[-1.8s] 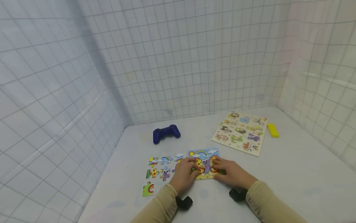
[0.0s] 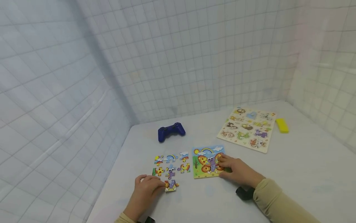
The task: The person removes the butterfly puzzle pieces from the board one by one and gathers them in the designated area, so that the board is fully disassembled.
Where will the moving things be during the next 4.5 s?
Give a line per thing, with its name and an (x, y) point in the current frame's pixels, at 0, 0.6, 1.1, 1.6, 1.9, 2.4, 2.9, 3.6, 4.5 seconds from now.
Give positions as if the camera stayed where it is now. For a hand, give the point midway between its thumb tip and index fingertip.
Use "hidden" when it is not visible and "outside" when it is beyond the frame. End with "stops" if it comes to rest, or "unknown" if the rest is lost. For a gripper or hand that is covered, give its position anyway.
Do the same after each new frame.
orange wing corner puzzle piece: (220, 169) (220, 169) (220, 169) (220, 169) (220, 169) (225, 168) (225, 167) (225, 167) (186, 184)
left hand: (159, 187) (158, 189) (170, 179) (213, 166) (213, 167) (214, 166) (217, 166) (217, 166) (179, 186)
right hand: (212, 169) (212, 169) (213, 169) (217, 168) (218, 163) stops

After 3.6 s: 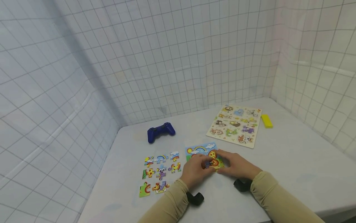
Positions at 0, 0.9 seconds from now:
orange wing corner puzzle piece: (215, 164) (177, 183)
left hand: (207, 164) (170, 186)

